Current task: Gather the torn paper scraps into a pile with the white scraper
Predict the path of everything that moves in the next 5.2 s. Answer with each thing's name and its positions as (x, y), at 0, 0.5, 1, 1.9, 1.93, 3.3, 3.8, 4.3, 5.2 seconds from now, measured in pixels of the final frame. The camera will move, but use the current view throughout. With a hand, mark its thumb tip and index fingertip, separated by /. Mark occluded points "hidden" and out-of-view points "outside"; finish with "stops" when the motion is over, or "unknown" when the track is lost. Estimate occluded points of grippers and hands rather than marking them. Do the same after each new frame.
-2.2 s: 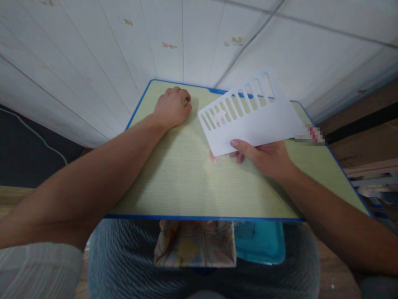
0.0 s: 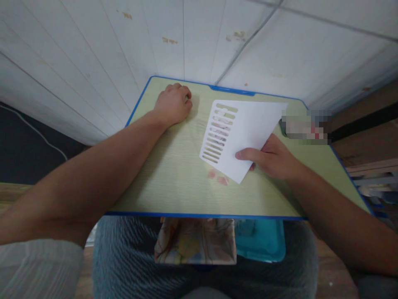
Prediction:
white slotted plastic scraper: (239, 135) (218, 170) (255, 115) (258, 114) (259, 113) (240, 134) (247, 132) (234, 171) (236, 167)
left hand: (189, 102)/(191, 100) (191, 103)/(193, 99) (198, 104)/(194, 100) (186, 101)/(190, 100) (186, 101)/(191, 100) (201, 107)/(195, 103) (191, 103)/(191, 100) stops
right hand: (231, 157)/(237, 154) (225, 194)/(224, 194) (238, 150)/(247, 156) (233, 137)/(243, 146) (233, 137)/(243, 146) (225, 164)/(235, 162) (239, 163)/(251, 163) (249, 203)/(260, 196) (252, 198)/(255, 192)

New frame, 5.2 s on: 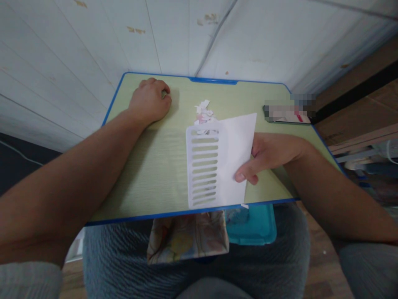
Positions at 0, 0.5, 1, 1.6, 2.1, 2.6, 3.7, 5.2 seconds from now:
white slotted plastic scraper: (220, 160) (215, 143) (214, 144) (219, 158) (214, 148) (260, 88) (231, 105) (217, 85)
torn paper scraps: (204, 118) (204, 118) (204, 118) (204, 118) (204, 118) (207, 120) (205, 119) (205, 128)
right hand: (236, 189)/(240, 182) (225, 175)/(230, 171) (221, 175)/(224, 168) (235, 186)/(232, 179) (225, 173)/(224, 167) (234, 113)/(241, 119) (222, 117)/(222, 115) (216, 97)/(212, 106)

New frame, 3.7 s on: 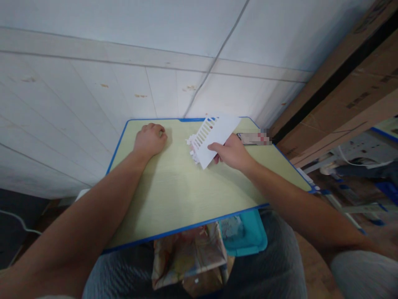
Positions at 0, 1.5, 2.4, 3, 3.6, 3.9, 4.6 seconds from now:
white slotted plastic scraper: (213, 138) (201, 125) (217, 146) (216, 142) (211, 146) (208, 149) (204, 158)
torn paper scraps: (195, 149) (197, 156) (189, 151) (189, 153) (189, 149) (189, 151) (190, 156)
left hand: (163, 134)/(165, 132) (164, 135)/(162, 131) (167, 132)/(169, 128) (167, 131)/(170, 128) (168, 131)/(172, 129) stops
right hand: (207, 147)/(208, 145) (201, 133)/(199, 139) (202, 166)/(215, 179) (201, 163)/(215, 176) (197, 168)/(213, 181) (197, 172)/(213, 182) (198, 185)/(210, 189)

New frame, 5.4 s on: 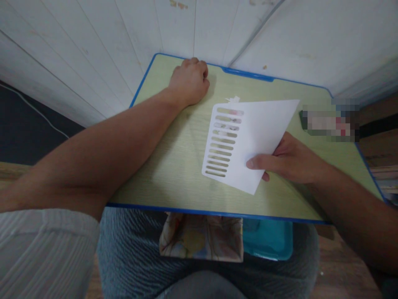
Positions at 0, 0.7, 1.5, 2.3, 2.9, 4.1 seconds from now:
white slotted plastic scraper: (245, 141) (292, 96) (296, 93) (287, 101) (285, 104) (290, 103)
right hand: (242, 171)/(248, 163) (263, 134)/(276, 133) (253, 115)/(262, 138) (245, 126)/(259, 147) (248, 131)/(261, 151) (251, 134)/(265, 152)

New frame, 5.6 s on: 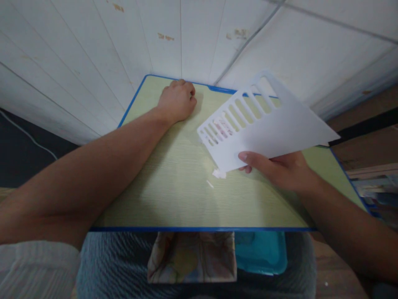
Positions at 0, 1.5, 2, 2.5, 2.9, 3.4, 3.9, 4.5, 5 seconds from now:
white slotted plastic scraper: (262, 129) (261, 126) (269, 115) (251, 144) (241, 171) (244, 169) (261, 124) (257, 129) (271, 116)
left hand: (197, 102)/(200, 92) (192, 98)/(194, 97) (191, 97)/(194, 95) (190, 97)/(193, 95) (191, 97)/(192, 95) (191, 97)/(195, 96) stops
right hand: (235, 151)/(251, 168) (243, 158)/(257, 163) (248, 146)/(262, 150) (250, 175)/(254, 169) (255, 201)/(249, 192) (259, 201)/(255, 195) (232, 154)/(244, 163) (233, 154)/(246, 161) (238, 147)/(254, 159)

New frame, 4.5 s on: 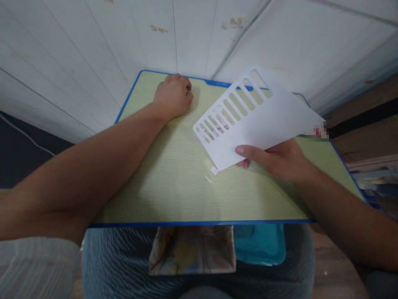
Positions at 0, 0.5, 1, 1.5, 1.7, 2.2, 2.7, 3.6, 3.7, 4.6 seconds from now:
white slotted plastic scraper: (254, 123) (267, 108) (253, 122) (251, 126) (256, 121) (262, 121) (282, 153) (274, 155) (274, 156) (271, 168)
left hand: (187, 94)/(191, 92) (188, 94)/(193, 92) (188, 93)/(192, 92) (189, 93)/(190, 92) (188, 93)/(189, 92) (185, 90)/(190, 83) (205, 156)/(210, 140) (206, 158)/(210, 138) (204, 153)/(206, 135) (177, 133)/(173, 124)
right hand: (229, 148)/(243, 155) (235, 141)/(251, 153) (225, 154)/(234, 166) (223, 151)/(238, 166) (225, 147)/(240, 165) (231, 151)/(246, 164) (250, 165)/(246, 180) (251, 166)/(248, 173) (253, 166)/(248, 170) (250, 177)/(248, 183)

